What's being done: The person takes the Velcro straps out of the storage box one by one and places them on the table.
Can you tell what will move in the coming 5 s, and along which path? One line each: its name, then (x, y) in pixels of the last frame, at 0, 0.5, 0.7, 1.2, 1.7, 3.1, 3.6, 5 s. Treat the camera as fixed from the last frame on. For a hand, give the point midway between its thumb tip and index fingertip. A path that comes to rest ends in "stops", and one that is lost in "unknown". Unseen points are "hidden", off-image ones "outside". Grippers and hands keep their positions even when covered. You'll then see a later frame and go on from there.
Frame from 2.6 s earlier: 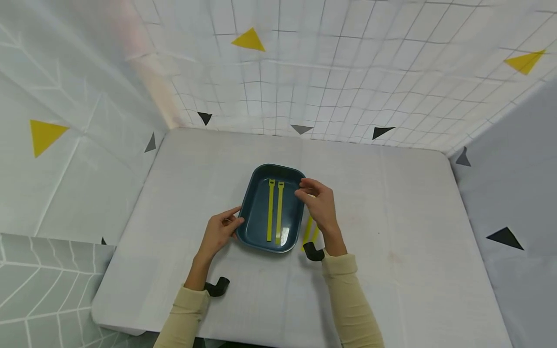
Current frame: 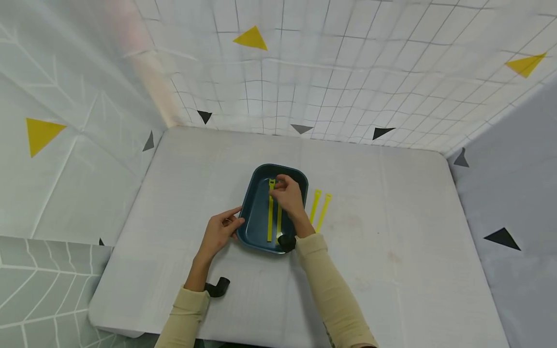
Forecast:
yellow Velcro strap: (271, 211) (271, 211) (271, 210) (269, 210) (269, 210) (267, 205) (266, 201) (267, 199)

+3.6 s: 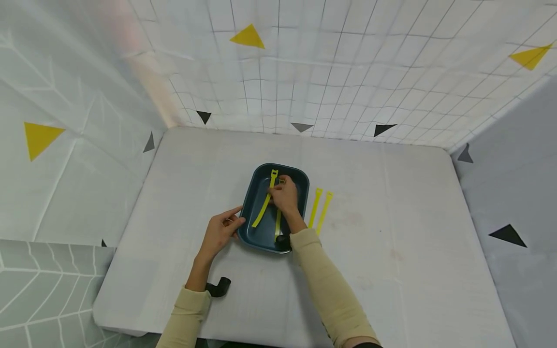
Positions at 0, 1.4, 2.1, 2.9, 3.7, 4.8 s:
yellow Velcro strap: (266, 201) (267, 199) (268, 197) (272, 196) (288, 196) (308, 205)
right hand: (279, 182) (280, 181) (279, 177) (283, 176) (301, 175) (319, 185)

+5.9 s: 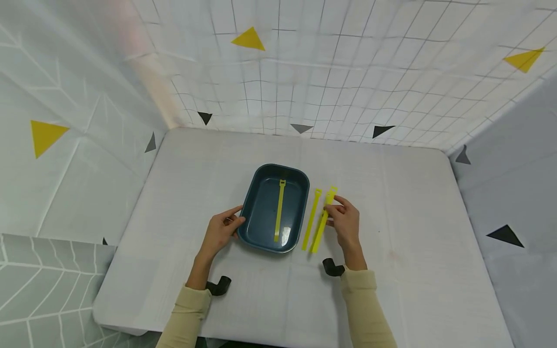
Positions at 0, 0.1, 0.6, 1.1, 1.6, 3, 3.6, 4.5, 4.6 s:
yellow Velcro strap: (323, 220) (325, 222) (332, 227) (332, 224) (331, 224) (332, 227) (327, 233) stops
right hand: (336, 199) (338, 200) (342, 205) (342, 207) (343, 208) (341, 220) (343, 209) (332, 196) (329, 194)

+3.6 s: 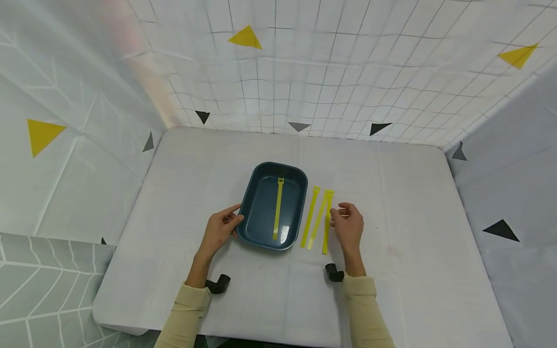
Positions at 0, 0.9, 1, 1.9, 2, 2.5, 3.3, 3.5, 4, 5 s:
right hand: (341, 206) (330, 193) (327, 191) (309, 188) (307, 187) (295, 188) (290, 184) stops

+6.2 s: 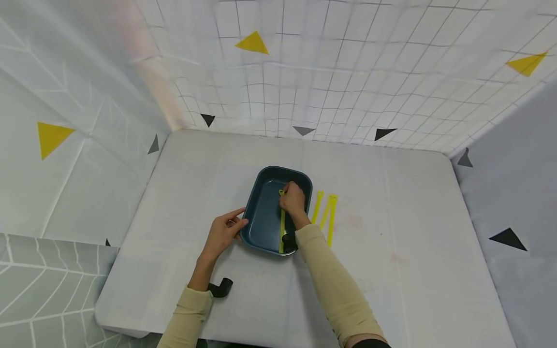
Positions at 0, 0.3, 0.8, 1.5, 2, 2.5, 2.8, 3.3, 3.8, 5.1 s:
yellow Velcro strap: (283, 220) (280, 218) (278, 215) (283, 211) (289, 209) (295, 209) (303, 211) (309, 215) (317, 219) (340, 229)
right hand: (290, 194) (288, 189) (288, 187) (290, 185) (294, 183) (299, 182) (305, 184) (314, 187) (323, 191) (348, 205)

